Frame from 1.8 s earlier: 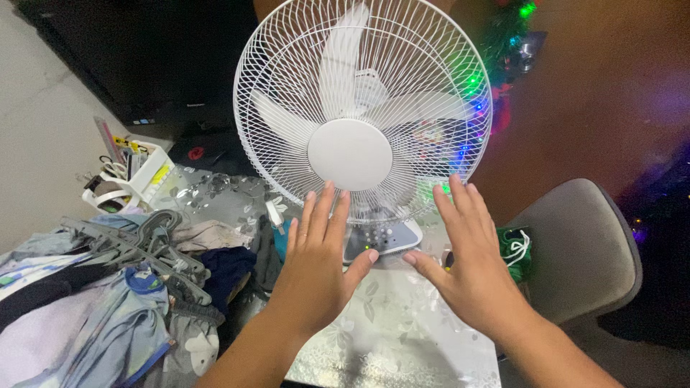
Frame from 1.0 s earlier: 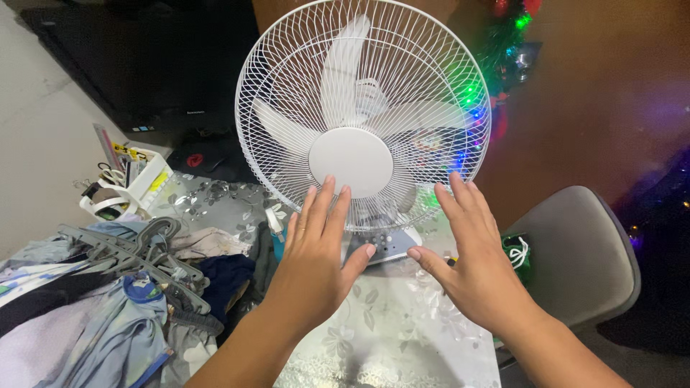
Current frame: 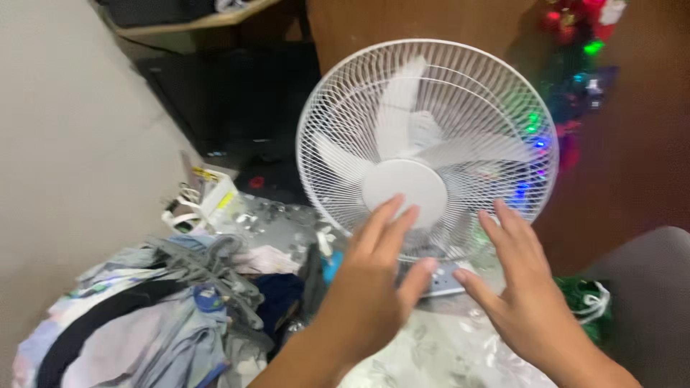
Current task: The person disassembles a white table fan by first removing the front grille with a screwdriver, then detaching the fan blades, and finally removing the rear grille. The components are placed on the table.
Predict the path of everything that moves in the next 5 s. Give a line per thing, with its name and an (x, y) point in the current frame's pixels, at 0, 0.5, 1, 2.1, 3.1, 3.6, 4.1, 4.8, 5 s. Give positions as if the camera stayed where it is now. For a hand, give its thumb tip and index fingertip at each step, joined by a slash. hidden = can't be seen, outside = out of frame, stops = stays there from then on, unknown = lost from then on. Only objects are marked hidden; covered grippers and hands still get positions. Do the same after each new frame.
white table fan: (414, 184) (414, 184) (408, 177) (407, 177) (412, 173) (432, 200) (432, 202) (440, 201) (445, 202)
black and yellow stubby screwdriver: hidden hidden (497, 310) (512, 256) (542, 222) (557, 229) (563, 232) (470, 321) (468, 310)
left hand: (429, 269)/(412, 212) (391, 253)/(371, 210) (410, 277)/(403, 264) (393, 253)/(394, 242) (365, 234)/(371, 231) (376, 229)/(380, 225) (378, 232)/(387, 232) (383, 221)/(396, 223) (389, 215)/(401, 215)
right hand: (457, 276)/(483, 213) (465, 273)/(491, 221) (503, 302)/(498, 296) (497, 252)/(501, 233) (513, 199)/(537, 195) (528, 201)/(545, 213) (537, 203)/(548, 215) (445, 322)/(456, 315) (442, 314)/(454, 304)

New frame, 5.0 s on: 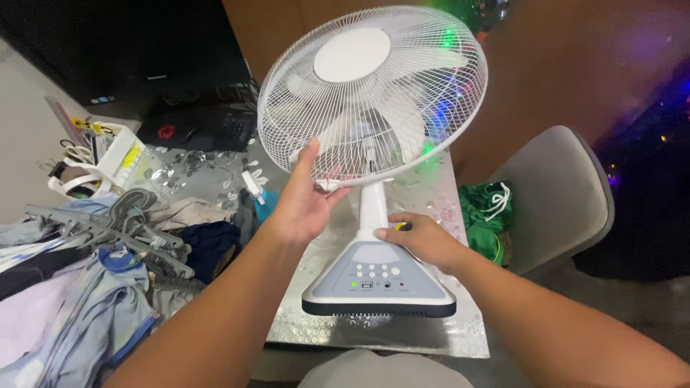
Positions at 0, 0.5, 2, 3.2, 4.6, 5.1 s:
white table fan: (367, 123) (379, 172) (353, 190) (345, 191) (342, 197) (340, 197)
black and yellow stubby screwdriver: (402, 226) (410, 240) (358, 226) (326, 243) (316, 249) (318, 248)
left hand: (311, 145)/(326, 146) (327, 179)/(339, 187) (292, 215)/(325, 217) (304, 254)/(311, 255) stops
right hand: (378, 235)/(390, 224) (392, 251)/(402, 242) (361, 234)/(371, 216) (323, 250)/(343, 239) (323, 256)/(327, 242) (324, 244)/(331, 237)

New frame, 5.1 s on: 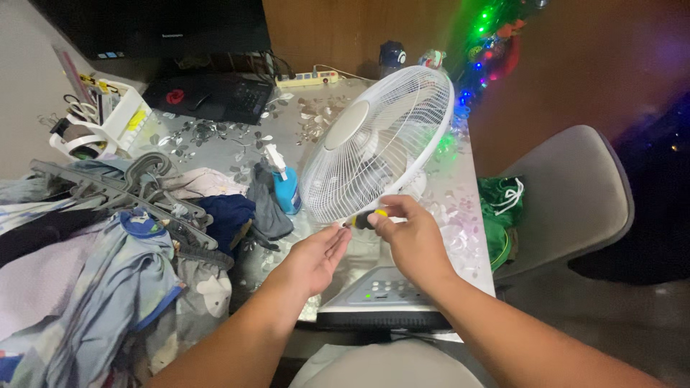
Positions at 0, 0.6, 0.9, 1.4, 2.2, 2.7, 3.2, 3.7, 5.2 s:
black and yellow stubby screwdriver: (363, 220) (354, 213) (352, 210) (351, 209) (347, 214) (349, 213) (347, 212) (352, 212) (354, 213)
right hand: (372, 217)/(377, 210) (370, 224)/(368, 205) (364, 212)/(370, 199) (363, 217)/(370, 190) (361, 225)/(354, 202) (364, 223)/(356, 199) (358, 223)/(356, 199) (360, 220)/(367, 198) (361, 219)/(373, 202)

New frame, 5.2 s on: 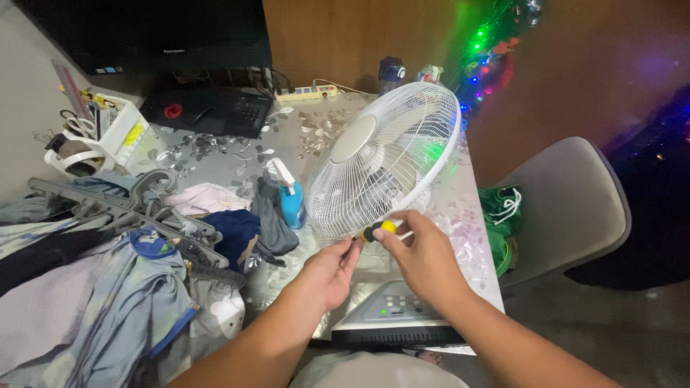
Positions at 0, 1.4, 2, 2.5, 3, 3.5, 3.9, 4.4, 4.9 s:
white table fan: (381, 185) (380, 182) (383, 181) (385, 184) (390, 177) (415, 177) (435, 126) (437, 89) (414, 116)
black and yellow stubby screwdriver: (373, 232) (374, 229) (436, 224) (460, 204) (459, 201) (509, 222) (544, 187) (526, 219) (503, 239)
left hand: (345, 239)/(350, 239) (346, 237)/(350, 238) (343, 240)/(348, 240) (320, 222)/(330, 237) (330, 196)/(341, 204) (348, 194)/(358, 202) (357, 144)/(370, 145) (364, 163)/(338, 135) (345, 207)/(315, 171)
right hand: (381, 237)/(391, 220) (380, 235)/(393, 212) (452, 214)/(443, 204) (440, 169)/(444, 175) (446, 155)/(440, 168) (505, 167)/(490, 186) (551, 131)/(538, 151) (515, 188)/(509, 163) (487, 217)/(488, 195)

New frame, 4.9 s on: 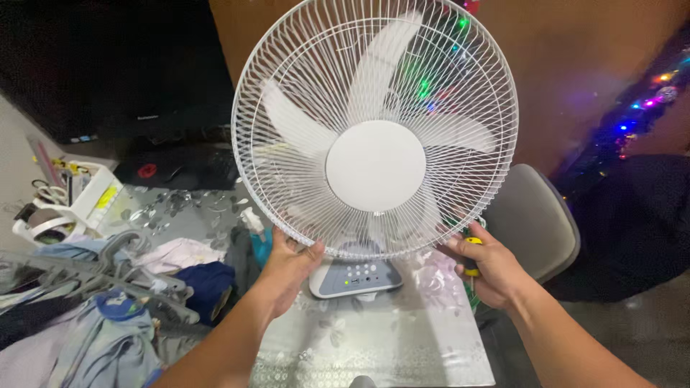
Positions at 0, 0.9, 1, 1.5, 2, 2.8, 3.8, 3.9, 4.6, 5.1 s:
white table fan: (375, 156) (348, 173) (344, 167) (343, 167) (343, 170) (335, 174) (353, 177) (358, 176) (364, 180) (359, 175)
black and yellow stubby screwdriver: (471, 261) (430, 281) (430, 281) (430, 280) (454, 274) (458, 277) (491, 231) (479, 235) (420, 270) (430, 277)
left hand: (320, 246)/(290, 214) (321, 269)/(317, 257) (322, 269)/(319, 260) (319, 263)/(321, 261) (331, 266)/(327, 255) (301, 254)/(282, 243) (276, 220)/(258, 210) (278, 221)/(256, 213) (279, 229)/(252, 222) (217, 220)/(229, 207)
right hand: (453, 242)/(452, 221) (407, 264)/(409, 253) (405, 266)/(405, 253) (405, 265)/(405, 255) (429, 254)/(434, 248) (434, 260)/(436, 251) (487, 192)/(469, 190) (479, 203)/(460, 197) (415, 280)/(409, 265) (480, 206)/(469, 184)

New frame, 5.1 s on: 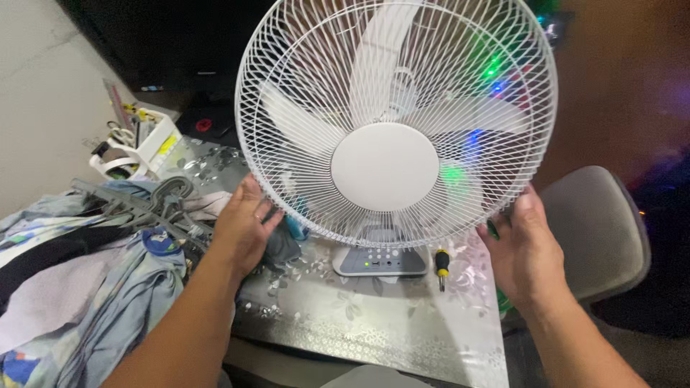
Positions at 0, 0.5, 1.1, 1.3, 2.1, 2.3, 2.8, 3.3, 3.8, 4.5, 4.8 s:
white table fan: (389, 155) (396, 152) (394, 154) (393, 153) (389, 151) (388, 148) (388, 156) (387, 150) (385, 140) (382, 141) (388, 156)
left hand: (247, 181)/(262, 170) (257, 177)/(261, 170) (257, 180)/(260, 177) (267, 182)/(261, 176) (270, 157)/(261, 148) (271, 154)/(258, 145) (280, 181)/(280, 173) (338, 230)/(330, 218) (335, 228)/(325, 224) (339, 229)/(329, 223) (351, 246)/(348, 228)
right hand: (519, 206)/(513, 181) (476, 204)/(519, 174) (475, 204)/(521, 177) (476, 204)/(522, 175) (530, 169)/(526, 158) (528, 168)/(529, 158) (514, 192)/(515, 179) (439, 245)/(445, 232) (435, 243)/(444, 234) (429, 245)/(442, 229) (438, 267)/(442, 254)

